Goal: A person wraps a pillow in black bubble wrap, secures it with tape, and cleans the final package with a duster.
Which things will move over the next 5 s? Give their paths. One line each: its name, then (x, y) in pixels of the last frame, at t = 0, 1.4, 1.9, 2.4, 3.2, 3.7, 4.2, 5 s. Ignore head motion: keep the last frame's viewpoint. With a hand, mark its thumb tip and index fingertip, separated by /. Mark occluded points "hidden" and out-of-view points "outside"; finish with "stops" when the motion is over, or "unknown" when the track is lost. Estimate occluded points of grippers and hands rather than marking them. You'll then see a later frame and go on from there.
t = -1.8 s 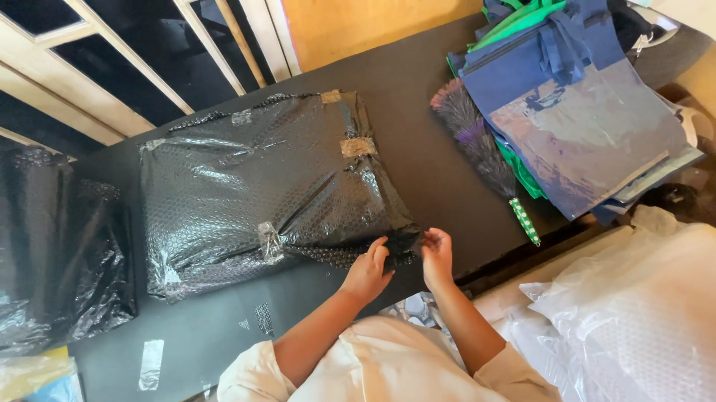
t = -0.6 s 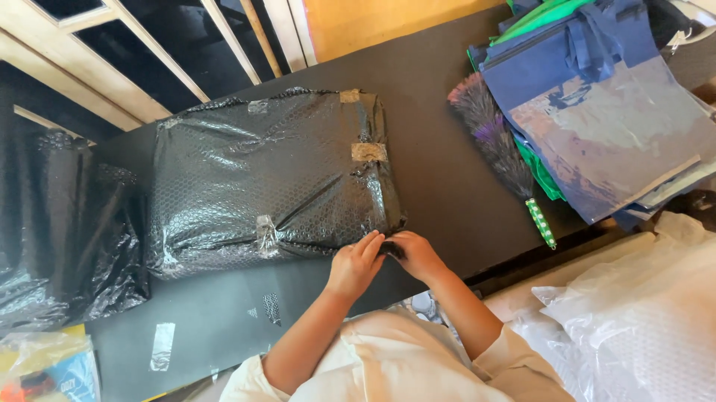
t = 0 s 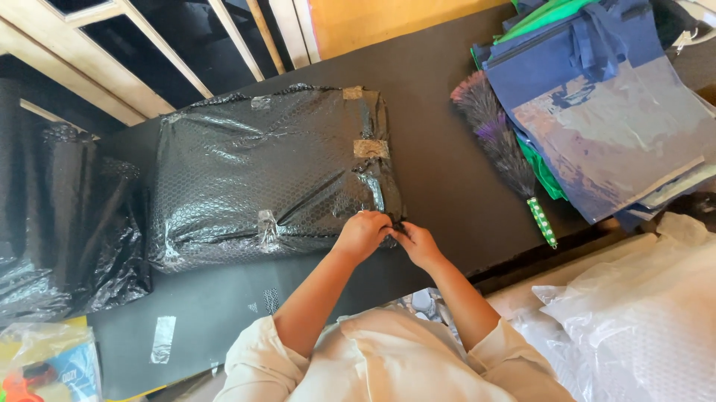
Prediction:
strip of clear tape: (163, 339) (163, 339) (163, 339) (170, 329) (171, 330) (216, 318) (288, 298) (376, 230)
left hand: (390, 229)/(389, 227) (302, 251)/(304, 239) (155, 365)/(140, 362) (172, 347)/(150, 343) (169, 354)/(165, 344) (181, 354)/(183, 342) (280, 293)/(280, 297) (381, 208)/(379, 210)
right hand: (391, 231)/(393, 236) (396, 219)/(386, 202) (399, 216)/(376, 187) (399, 219)/(380, 189) (398, 218)/(378, 190) (396, 218)/(379, 191) (393, 221)/(376, 193) (389, 224)/(381, 199)

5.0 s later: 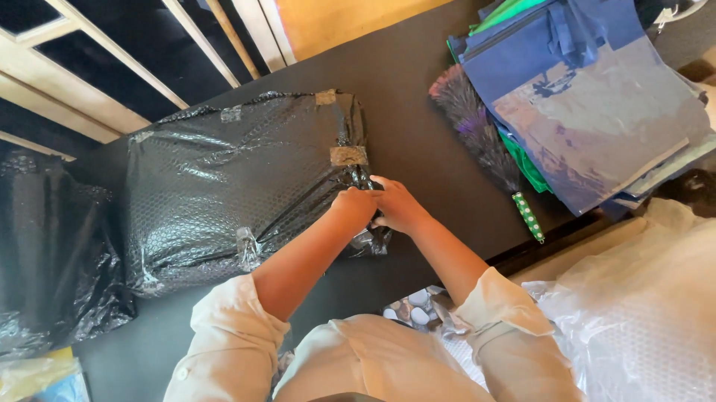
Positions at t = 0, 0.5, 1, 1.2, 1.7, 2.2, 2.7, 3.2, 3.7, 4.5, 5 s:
black bubble-wrapped pillow package: (248, 188) (250, 187) (251, 186) (251, 186) (251, 186) (251, 186) (254, 185) (264, 194) (255, 198) (258, 195) (262, 194)
strip of clear tape: (360, 237) (357, 231) (354, 223) (337, 223) stops
left hand: (365, 212)/(363, 214) (350, 210)/(355, 203) (361, 238)/(346, 207) (366, 243)/(346, 205) (364, 246)/(347, 204) (231, 240)/(202, 220) (176, 255)/(126, 255) (174, 278)/(159, 300) (284, 274)/(252, 239) (183, 285)/(156, 270) (159, 304)/(174, 301)
right hand: (373, 229)/(364, 204) (374, 229)/(362, 203) (375, 227)/(355, 199) (376, 227)/(356, 198) (364, 262)/(359, 227) (373, 254)/(379, 222) (348, 253)/(350, 223) (331, 234)/(331, 201) (281, 270)/(267, 242) (354, 210)/(360, 180) (414, 193)/(408, 182)

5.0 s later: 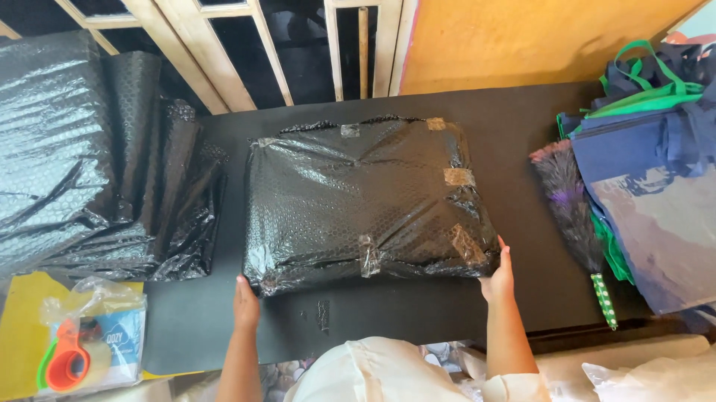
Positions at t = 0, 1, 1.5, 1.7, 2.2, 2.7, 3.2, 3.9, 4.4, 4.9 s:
black bubble-wrapped pillow package: (365, 203) (369, 207) (369, 207) (369, 207) (369, 207) (369, 207) (369, 207) (367, 209) (401, 270) (379, 244)
feather duster with green handle: (575, 226) (560, 191) (373, 233) (481, 203) (370, 253) (450, 241) (515, 238) (624, 283) stops
left hand: (238, 274)/(243, 274) (287, 263)/(262, 243) (287, 263)/(262, 244) (290, 265)/(263, 245) (289, 263)/(264, 245) (288, 263)/(263, 245) (289, 265)/(263, 246) (237, 280)/(252, 270) (123, 347)/(163, 310) (281, 272)/(245, 251)
right hand: (509, 246)/(501, 234) (545, 261)/(551, 243) (426, 285)/(414, 266) (496, 263)/(494, 244) (424, 289)/(411, 272) (463, 280)/(455, 255) (521, 276)/(520, 255) (512, 252)/(501, 243) (656, 285)/(620, 240) (480, 263)/(513, 216)

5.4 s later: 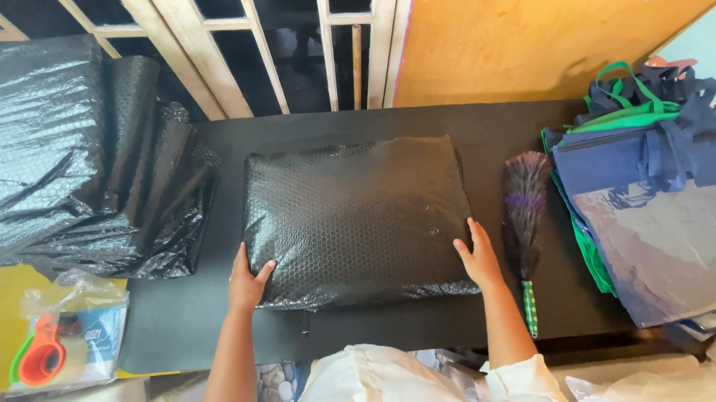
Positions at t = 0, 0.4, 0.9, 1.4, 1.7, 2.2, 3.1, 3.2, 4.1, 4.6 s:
feather duster with green handle: (525, 232) (523, 228) (312, 261) (487, 206) (338, 237) (496, 200) (484, 201) (521, 207) (329, 267) (337, 174)
left hand: (273, 261)/(242, 243) (271, 261)/(240, 243) (272, 262)/(255, 250) (270, 260)/(239, 244) (274, 242)/(253, 223) (297, 247)/(271, 229) (297, 247)/(271, 229) (297, 247)/(272, 230) (242, 259)/(230, 261) (248, 258)/(238, 251)
right hand: (456, 239)/(471, 218) (518, 286)/(531, 278) (383, 307)/(368, 290) (492, 263)/(493, 242) (404, 304)/(390, 285) (494, 264)/(496, 245) (499, 269)/(497, 250) (520, 269)/(522, 252) (405, 271)/(393, 263) (397, 221)/(389, 208)

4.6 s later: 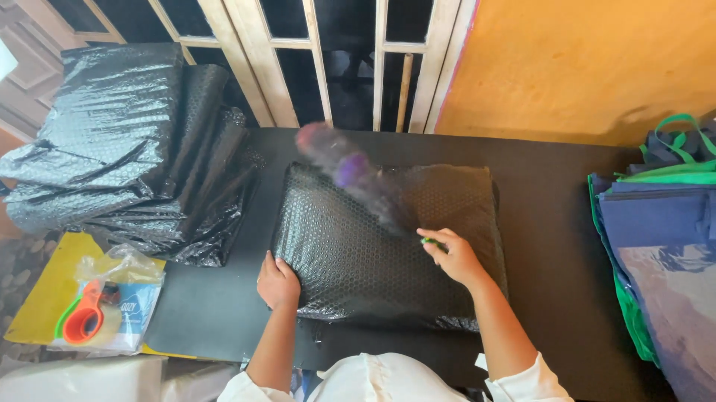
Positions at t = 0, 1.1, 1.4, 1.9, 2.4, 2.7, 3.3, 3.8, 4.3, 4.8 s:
feather duster with green handle: (375, 192) (406, 193) (388, 257) (456, 211) (450, 215) (427, 225) (472, 227) (540, 248) (453, 292) (493, 258)
right hand: (427, 246)/(420, 232) (444, 239)/(441, 228) (473, 294)/(461, 281) (497, 276)/(497, 259) (495, 272)/(494, 261) (490, 293)/(487, 276) (523, 297)/(522, 279) (567, 319)/(568, 306) (528, 344)/(517, 329) (547, 341)/(540, 319)

